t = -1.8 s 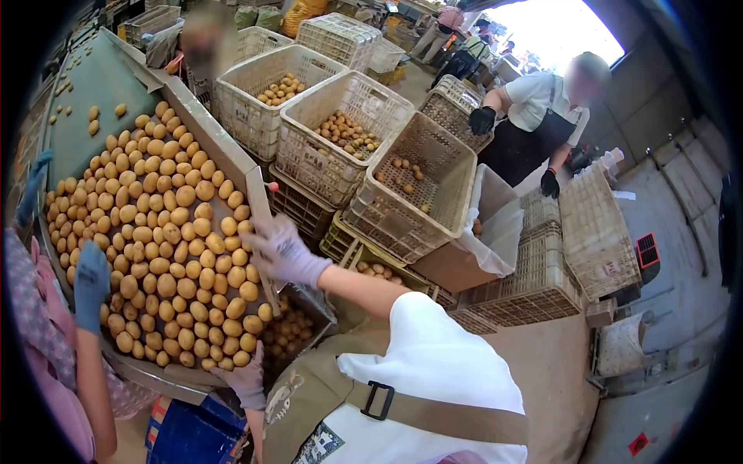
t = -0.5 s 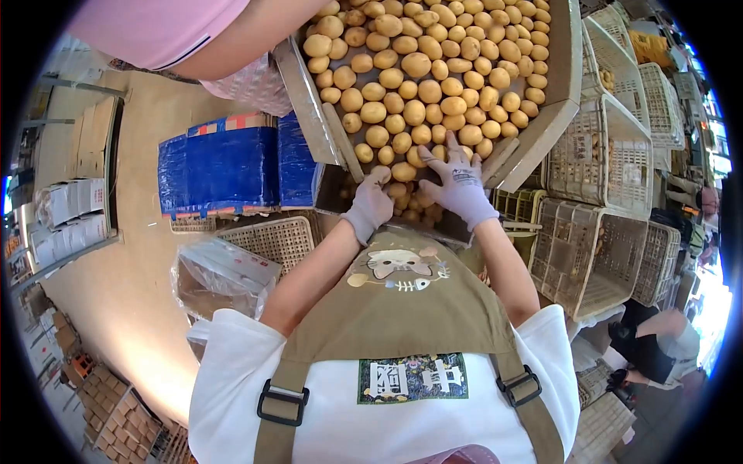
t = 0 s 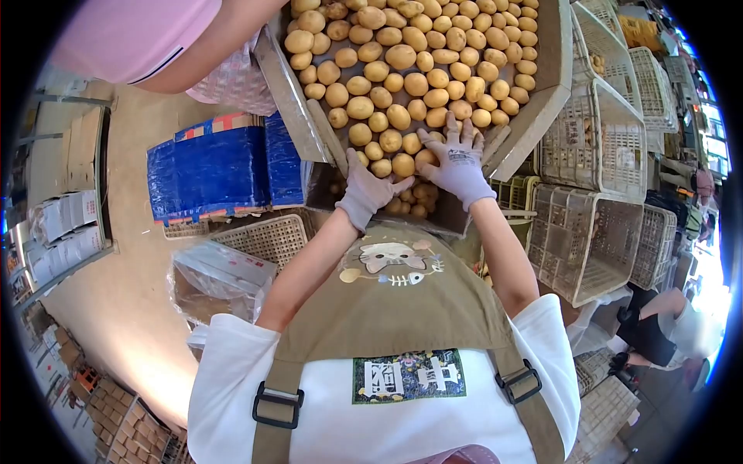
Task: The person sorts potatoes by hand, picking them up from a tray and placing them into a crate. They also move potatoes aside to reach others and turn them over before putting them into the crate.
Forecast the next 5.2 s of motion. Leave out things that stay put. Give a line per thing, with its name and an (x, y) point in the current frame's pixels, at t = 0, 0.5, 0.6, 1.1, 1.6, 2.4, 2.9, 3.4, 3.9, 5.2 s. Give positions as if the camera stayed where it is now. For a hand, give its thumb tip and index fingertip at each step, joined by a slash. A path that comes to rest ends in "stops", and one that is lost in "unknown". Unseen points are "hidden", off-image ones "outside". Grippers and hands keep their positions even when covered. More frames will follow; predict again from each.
large oval yellow potato: (475, 89) (472, 89) (474, 89) (515, 116) (564, 109) (718, 271) hidden hidden hidden hidden
right hand: (421, 166)/(422, 133) (465, 96)/(473, 79) (465, 94)/(477, 76) (537, 115)/(500, 105) (585, 119)/(554, 91) unknown

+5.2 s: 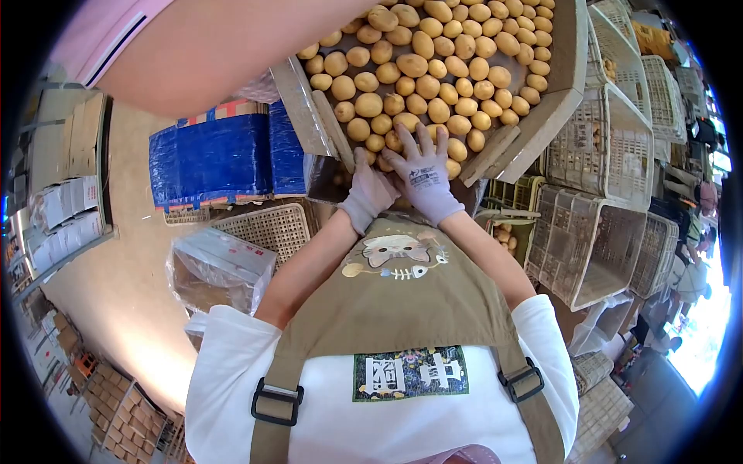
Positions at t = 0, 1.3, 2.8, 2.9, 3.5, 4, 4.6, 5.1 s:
round yellow potato: hidden hidden hidden hidden hidden hidden (361, 140) (378, 134)
left hand: (356, 146)/(394, 148) (357, 135)/(395, 134) (376, 148)/(391, 147) (376, 155)/(383, 155) (353, 134)/(394, 135) (360, 140)/(391, 132) (374, 143)/(401, 141) (369, 143)/(398, 141)
right hand: (397, 173)/(389, 156) (459, 124)/(444, 107) (451, 164)/(456, 137) (447, 150)/(454, 122) (440, 133)/(446, 105) (365, 145)/(362, 129) (395, 130)/(390, 113) (389, 150)/(376, 117)

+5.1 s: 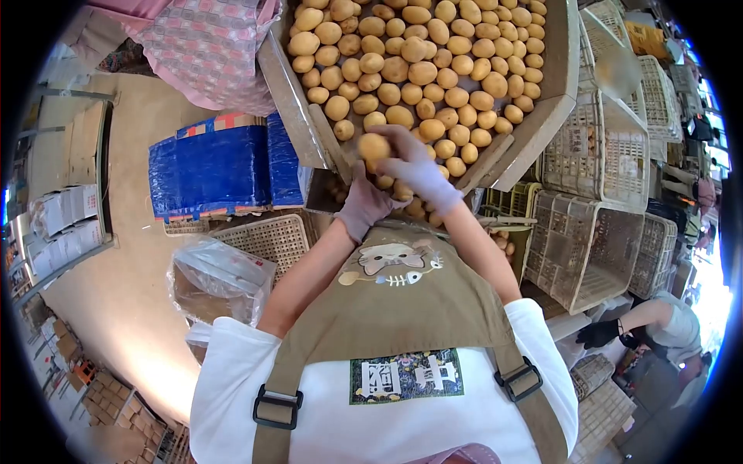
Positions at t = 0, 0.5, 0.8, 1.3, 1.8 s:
round yellow potato: (374, 147) (462, 146) (483, 124) hidden hidden
right hand: (384, 163)/(371, 131) (452, 158)/(468, 128) (454, 154)/(475, 124) (585, 124)/(594, 110) (451, 129)/(452, 115)

